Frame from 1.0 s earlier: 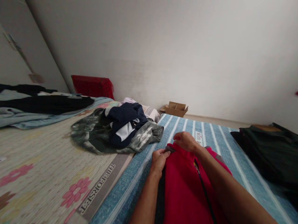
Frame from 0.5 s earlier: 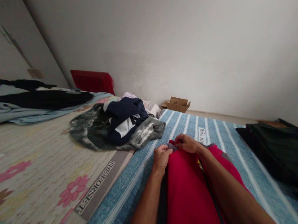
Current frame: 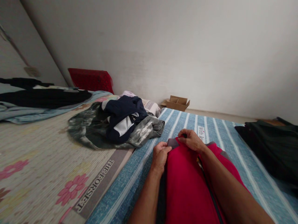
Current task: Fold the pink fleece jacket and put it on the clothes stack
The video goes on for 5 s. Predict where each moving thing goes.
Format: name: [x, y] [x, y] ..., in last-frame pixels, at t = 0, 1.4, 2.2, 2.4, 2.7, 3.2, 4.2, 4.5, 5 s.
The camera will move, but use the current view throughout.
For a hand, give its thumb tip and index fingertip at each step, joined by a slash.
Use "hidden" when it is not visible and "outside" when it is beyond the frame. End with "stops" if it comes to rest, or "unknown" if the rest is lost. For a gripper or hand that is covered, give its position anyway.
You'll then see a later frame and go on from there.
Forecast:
pink fleece jacket: [201, 180] [214, 197] [224, 204] stops
left hand: [172, 148]/[170, 146] [169, 142]/[169, 136] [211, 178]/[200, 162] [212, 179]/[199, 161] [215, 182]/[202, 164] [226, 215]/[206, 181] [221, 209]/[203, 177] [222, 211]/[204, 179] outside/[207, 186]
right hand: [179, 139]/[179, 139] [231, 155]/[226, 156] outside/[241, 211] outside/[240, 211] outside/[240, 212] outside/[240, 211] outside/[241, 209] outside/[240, 209] outside/[240, 214]

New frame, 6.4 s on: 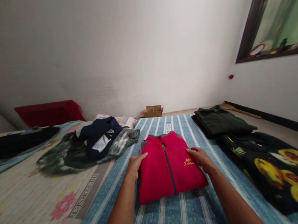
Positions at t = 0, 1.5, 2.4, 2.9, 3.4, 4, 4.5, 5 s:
pink fleece jacket: [169, 164] [169, 162] [261, 148] [279, 148] [281, 150] [278, 149] [282, 150] [288, 155]
left hand: [149, 154]/[147, 157] [149, 151]/[151, 150] [220, 133]/[214, 129] [245, 138]/[240, 137] [248, 140]/[244, 140] [259, 145]/[249, 146] [256, 151]/[247, 150] [225, 173]/[223, 176]
right hand: [186, 149]/[189, 149] [184, 153]/[181, 149] [280, 136]/[267, 128] [295, 141]/[284, 138] [297, 144]/[291, 142] outside [259, 140]/[259, 138] unknown

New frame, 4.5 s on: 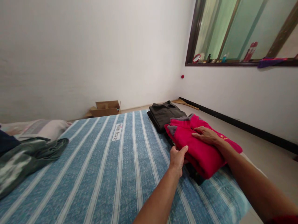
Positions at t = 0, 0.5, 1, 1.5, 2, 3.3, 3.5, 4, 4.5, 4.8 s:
pink fleece jacket: [201, 142] [201, 150] stops
left hand: [188, 146]/[183, 146] [164, 177]/[162, 180] [137, 193]/[138, 192] [136, 196]/[139, 191] [136, 195]/[139, 190] [136, 197]/[140, 191] [137, 198]/[140, 191] [136, 200]/[140, 194] [137, 207]/[142, 198] [137, 208]/[142, 199]

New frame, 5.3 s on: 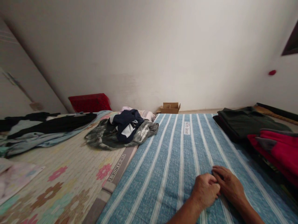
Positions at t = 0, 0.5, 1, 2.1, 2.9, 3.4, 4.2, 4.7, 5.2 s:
left hand: [217, 188]/[219, 185] [187, 164]/[188, 165] [163, 154]/[163, 155] stops
right hand: [214, 173]/[210, 172] [214, 173]/[211, 172] [214, 171]/[210, 170] [214, 166]/[209, 166] stops

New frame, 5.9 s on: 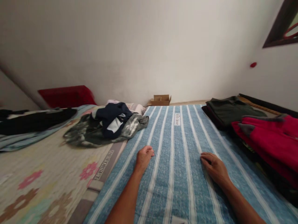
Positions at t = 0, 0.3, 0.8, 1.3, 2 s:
navy and white garment: [113, 119] [113, 119] [113, 119] [112, 119] [144, 116]
left hand: [152, 151]/[153, 149] [151, 151]/[152, 150] [118, 134]/[115, 130] [113, 130]/[113, 128] [168, 123]/[167, 123]

